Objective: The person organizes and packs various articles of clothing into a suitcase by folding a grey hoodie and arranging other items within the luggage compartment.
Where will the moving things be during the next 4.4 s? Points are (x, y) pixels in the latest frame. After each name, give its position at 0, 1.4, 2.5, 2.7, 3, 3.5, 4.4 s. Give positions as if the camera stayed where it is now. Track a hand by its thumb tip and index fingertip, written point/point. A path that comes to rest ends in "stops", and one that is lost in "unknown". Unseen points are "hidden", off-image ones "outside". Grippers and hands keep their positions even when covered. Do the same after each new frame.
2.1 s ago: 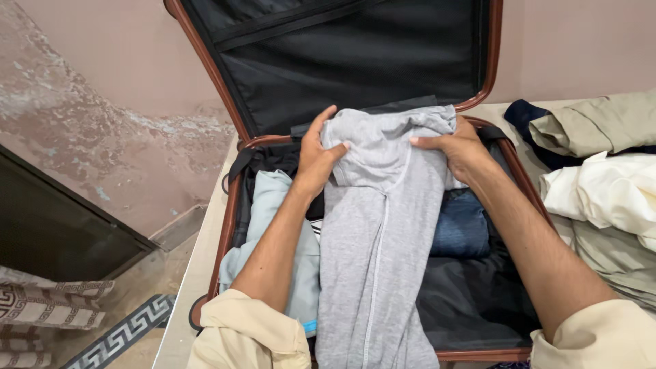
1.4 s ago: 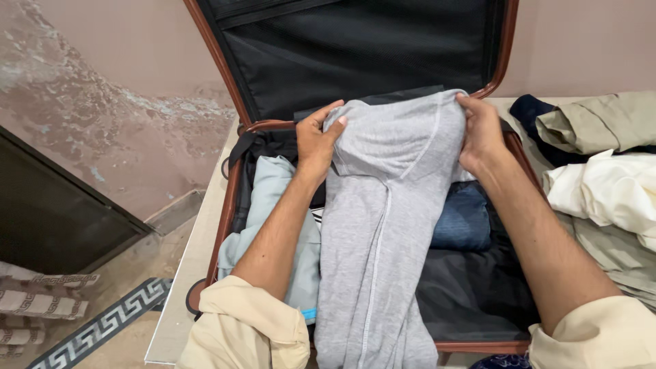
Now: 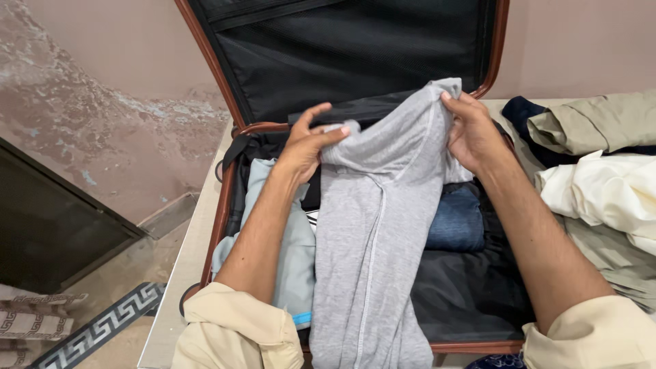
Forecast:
left hand: (345, 133)/(329, 106) (359, 127)/(350, 84) (327, 123)/(322, 100) (335, 124)/(326, 105) (349, 132)/(335, 118) (337, 141)/(336, 102) (339, 132)/(338, 105)
right hand: (445, 95)/(438, 91) (424, 103)/(436, 107) (441, 126)/(440, 107) (430, 122)/(436, 112) (428, 121)/(430, 113) (433, 121)/(442, 104) (434, 133)/(435, 114)

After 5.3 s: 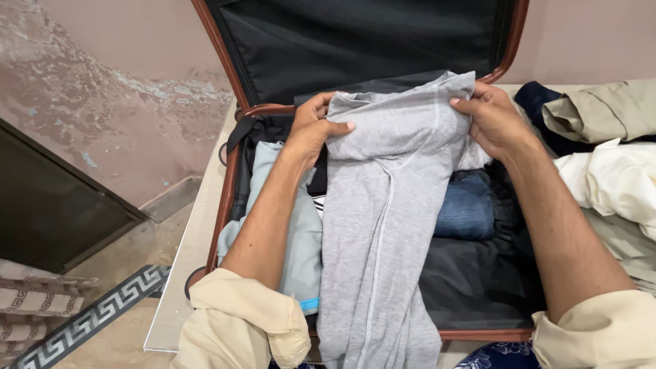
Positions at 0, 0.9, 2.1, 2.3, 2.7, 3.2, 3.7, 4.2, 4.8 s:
left hand: (351, 128)/(347, 99) (338, 115)/(342, 108) (327, 116)/(338, 114) (328, 114)/(339, 113) (327, 103)/(339, 110) (344, 118)/(339, 102) (339, 112)/(340, 99) (353, 125)/(342, 96) (352, 123)/(352, 113)
right hand: (453, 102)/(444, 90) (464, 99)/(470, 100) (471, 108)/(469, 99) (480, 104)/(465, 99) (452, 97)/(458, 79) (442, 121)/(447, 93) (447, 106)/(453, 94) (443, 133)/(446, 117) (444, 107)/(441, 124)

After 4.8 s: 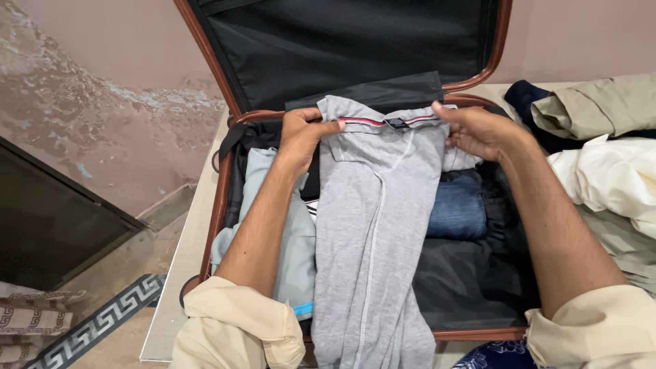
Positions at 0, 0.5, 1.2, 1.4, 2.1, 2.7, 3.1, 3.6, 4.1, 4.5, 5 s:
light grey knit pants: (377, 215) (375, 216) (377, 220) (376, 224) (375, 230) (376, 227) (379, 220) (379, 220) (379, 225) stops
left hand: (342, 126)/(342, 117) (335, 115)/(333, 102) (337, 143)/(342, 130) (337, 159)/(345, 148) (321, 159)/(348, 158) (365, 156)/(352, 150) (363, 141)/(360, 132) (352, 148)/(357, 129) (342, 153)/(355, 143) (337, 166)/(354, 158) (335, 172)/(355, 163)
right hand: (434, 108)/(432, 124) (428, 122)/(424, 110) (460, 146)/(442, 129) (463, 167)/(439, 155) (418, 165)/(417, 157) (415, 150)/(419, 140) (410, 138)/(418, 122) (411, 152)/(408, 131) (423, 155)/(413, 143) (425, 170)/(417, 158) (414, 173)/(414, 169)

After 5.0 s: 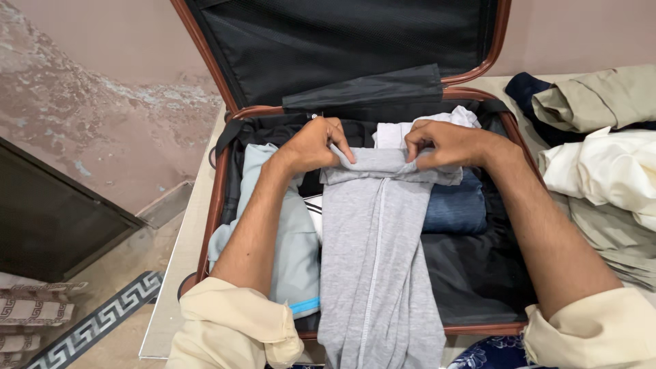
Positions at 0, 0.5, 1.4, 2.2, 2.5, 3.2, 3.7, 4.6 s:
light grey knit pants: (377, 225) (377, 228) (377, 229) (378, 234) (377, 239) (380, 250) stops
left hand: (335, 168)/(355, 160) (362, 165)/(346, 162) (355, 179)/(355, 155) (356, 188)/(349, 164) (355, 187)/(349, 164) (356, 181)/(349, 160) (356, 181)/(357, 159) (360, 176)/(360, 155)
right hand: (415, 169)/(415, 166) (400, 167)/(412, 160) (404, 176)/(396, 154) (408, 191)/(404, 159) (408, 191)/(403, 158) (408, 185)/(405, 154) (408, 185)/(407, 153) (405, 181)/(402, 156)

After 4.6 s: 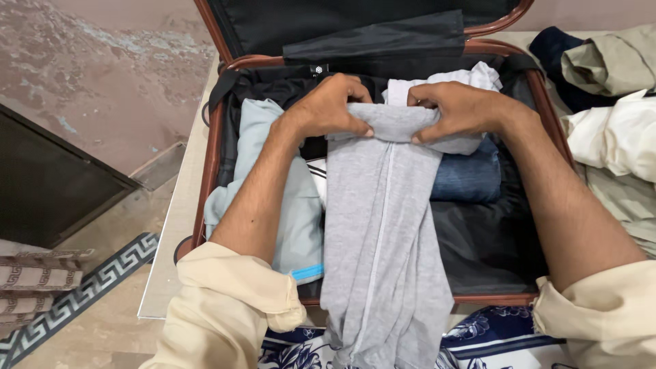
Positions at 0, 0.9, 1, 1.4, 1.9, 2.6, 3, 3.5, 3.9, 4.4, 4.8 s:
light grey knit pants: (383, 213) (390, 197) (391, 196) (391, 197) (390, 197) (390, 200) (390, 201) (391, 195) (388, 179) (387, 173) (386, 164)
left hand: (367, 137)/(369, 114) (361, 106)/(364, 86) (360, 104)/(362, 83) (345, 115)/(348, 95) (346, 125)/(345, 102) (371, 131)/(361, 101) (368, 139)/(359, 107) (372, 126)/(361, 100) (369, 111)/(360, 92) (358, 96)/(352, 86) (350, 80)/(343, 72)
right hand: (416, 144)/(414, 117) (422, 112)/(411, 78) (423, 110)/(413, 78) (428, 118)/(423, 89) (436, 130)/(421, 91) (419, 141)/(416, 101) (421, 148)/(422, 109) (421, 141)/(427, 105) (422, 129)/(429, 94) (439, 98)/(443, 94) (452, 85)/(436, 100)

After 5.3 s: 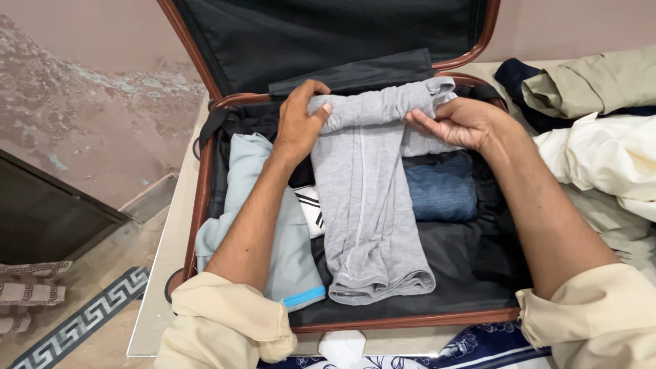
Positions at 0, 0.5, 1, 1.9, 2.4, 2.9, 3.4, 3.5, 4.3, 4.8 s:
left hand: (328, 108)/(325, 93) (329, 120)/(337, 101) (366, 145)/(382, 116) (364, 137)/(379, 108) (364, 139)/(379, 107) (370, 138)/(379, 105) (366, 127)/(369, 97) (366, 130)/(371, 97) (365, 141)/(371, 97) (365, 139)/(369, 97)
right hand: (435, 114)/(418, 122) (418, 156)/(421, 170) (394, 161)/(402, 166) (399, 171)/(404, 172) (406, 162)/(426, 171) (397, 163)/(423, 173) (426, 150)/(434, 162) (420, 148)/(429, 160) (398, 164)/(414, 175) (421, 161)/(431, 165)

